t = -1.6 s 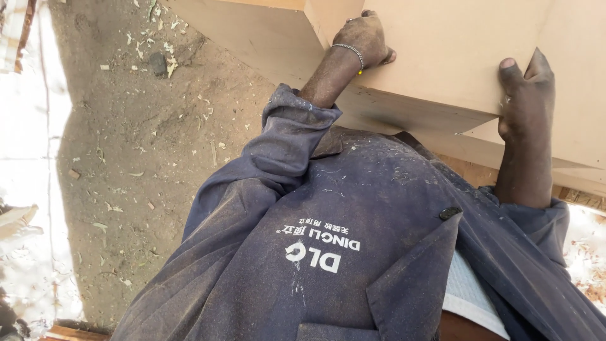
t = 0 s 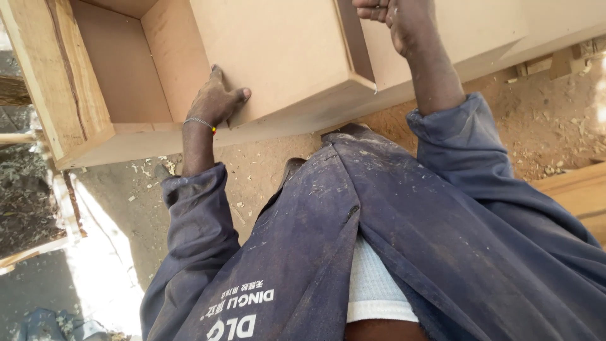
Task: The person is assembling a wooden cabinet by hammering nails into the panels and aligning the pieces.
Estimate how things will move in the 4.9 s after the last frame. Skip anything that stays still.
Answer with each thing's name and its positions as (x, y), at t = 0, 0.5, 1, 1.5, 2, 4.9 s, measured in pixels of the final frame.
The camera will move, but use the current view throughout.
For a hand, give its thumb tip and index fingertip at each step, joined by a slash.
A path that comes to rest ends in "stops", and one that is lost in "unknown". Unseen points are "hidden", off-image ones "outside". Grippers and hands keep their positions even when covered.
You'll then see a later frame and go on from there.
light brown MDF panel: (270, 28) outside (259, 3) (259, 6) outside hidden
left hand: (247, 92)/(216, 70) (245, 94)/(212, 73) (245, 95)/(211, 76) (245, 99)/(212, 79) (11, 4)/(63, 29) unknown

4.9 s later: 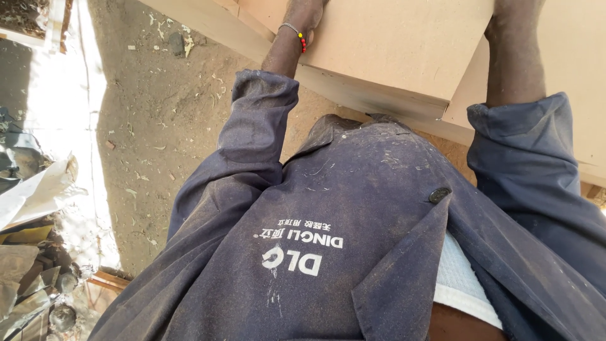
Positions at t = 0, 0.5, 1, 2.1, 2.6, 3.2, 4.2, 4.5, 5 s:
light brown MDF panel: hidden (397, 7) outside outside outside outside outside outside outside

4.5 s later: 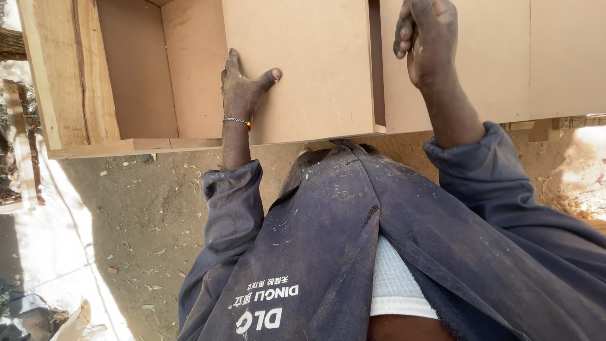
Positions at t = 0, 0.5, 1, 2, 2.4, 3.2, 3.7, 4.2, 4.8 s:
light brown MDF panel: (303, 49) (299, 36) (290, 17) (258, 29) (311, 31) (304, 50) (307, 70) (307, 70) (302, 65)
left hand: (279, 70)/(230, 51) (281, 70)/(233, 51) (263, 40)/(241, 44) (180, 81)/(176, 35) (246, 67)/(245, 78) (247, 77)/(246, 89) (252, 79)/(254, 82) (242, 73)/(233, 90) (240, 74)/(230, 94)
right hand: outside/(405, 19) (384, 38)/(374, 43) (341, 5)/outside (351, 21)/(347, 15) (374, 20)/(374, 16) (351, 26)/(347, 4) (348, 36)/(348, 28) (376, 26)/(383, 11) (355, 24)/(358, 24)

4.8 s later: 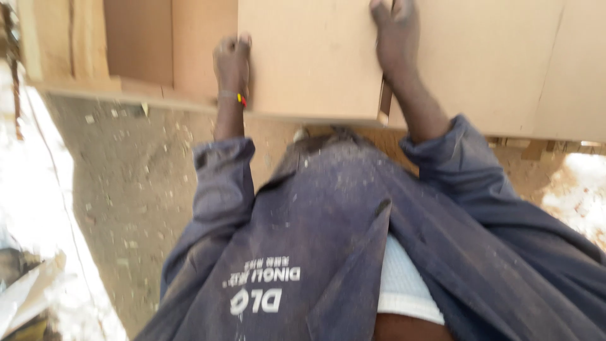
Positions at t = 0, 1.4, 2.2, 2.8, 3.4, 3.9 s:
light brown MDF panel: (312, 38) (312, 40) (319, 45) (311, 46) (313, 3) (318, 9)
left hand: (245, 36)/(233, 56) (239, 32)/(238, 57) (243, 35)/(251, 50) (239, 40)/(244, 61) (240, 40)/(243, 50) (299, 47)/(275, 29)
right hand: (375, 2)/(379, 4) outside/(385, 14) unknown

